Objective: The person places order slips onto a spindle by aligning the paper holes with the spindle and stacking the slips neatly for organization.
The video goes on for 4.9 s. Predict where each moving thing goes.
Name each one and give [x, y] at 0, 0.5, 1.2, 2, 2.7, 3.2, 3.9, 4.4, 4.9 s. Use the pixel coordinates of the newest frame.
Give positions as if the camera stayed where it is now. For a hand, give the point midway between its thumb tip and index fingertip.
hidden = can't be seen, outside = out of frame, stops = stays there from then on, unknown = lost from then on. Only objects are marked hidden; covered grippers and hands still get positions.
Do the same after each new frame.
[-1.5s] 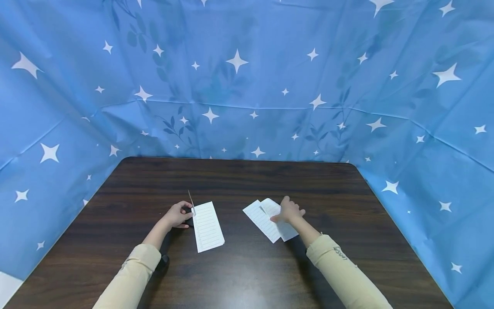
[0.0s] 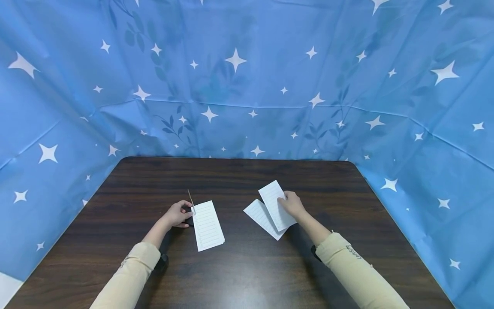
white lined order slip: [277, 205] [269, 205] [246, 211] [218, 208] [204, 200] [202, 200] [201, 200] [202, 199] [202, 207]
left hand: [194, 211] [194, 210] [188, 210] [181, 202] [187, 186] [192, 188] [192, 188] [190, 187] [190, 194]
right hand: [284, 199] [275, 199] [250, 204] [222, 201] [209, 193] [207, 193] [206, 193] [207, 194] [213, 202]

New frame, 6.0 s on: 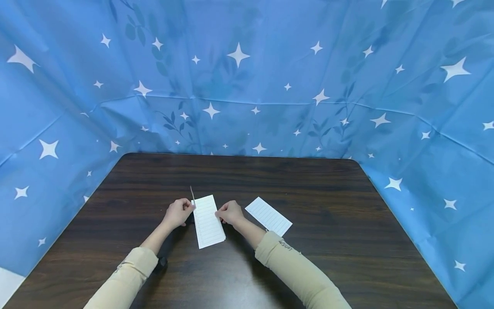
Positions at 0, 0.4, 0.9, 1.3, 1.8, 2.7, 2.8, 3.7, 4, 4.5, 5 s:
right hand: [220, 216] [221, 218] [223, 220] [222, 219] [223, 218] [223, 217] [223, 217] [233, 214] [238, 214] [250, 212] [261, 212]

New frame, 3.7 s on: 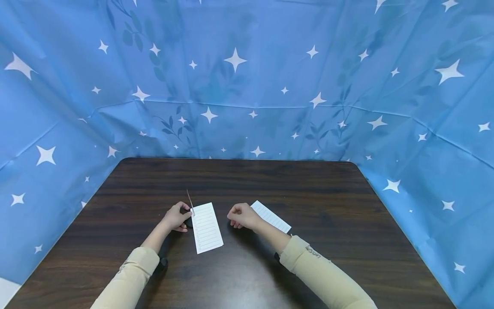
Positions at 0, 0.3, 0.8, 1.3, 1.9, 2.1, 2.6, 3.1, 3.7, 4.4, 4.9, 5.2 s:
white lined order slip: [270, 218] [270, 218] [270, 218] [270, 218] [270, 218] [267, 223] [263, 219] [263, 216] [258, 213] [248, 214] [237, 217] [230, 219]
right hand: [232, 218] [236, 217] [248, 215] [259, 216] [269, 216] [268, 216] [266, 211] [265, 208] [262, 203] [253, 203] [243, 205] [236, 207]

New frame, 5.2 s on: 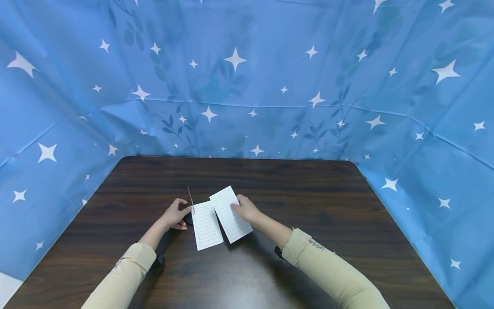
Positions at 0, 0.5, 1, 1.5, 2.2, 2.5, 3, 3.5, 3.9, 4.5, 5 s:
white lined order slip: [231, 214] [218, 210] [207, 205] [201, 200] stops
left hand: [192, 207] [189, 209] [187, 184] [186, 182] [191, 186] stops
right hand: [235, 205] [222, 201] [213, 195] [206, 192] stops

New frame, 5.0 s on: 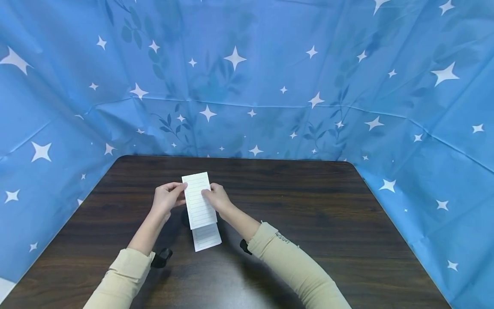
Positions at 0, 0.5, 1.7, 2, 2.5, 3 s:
white lined order slip: [199, 200] [201, 208] [204, 224] stops
left hand: [189, 185] [190, 194] [192, 213] [191, 214] [192, 214] [190, 211]
right hand: [205, 192] [207, 202] [215, 219] stops

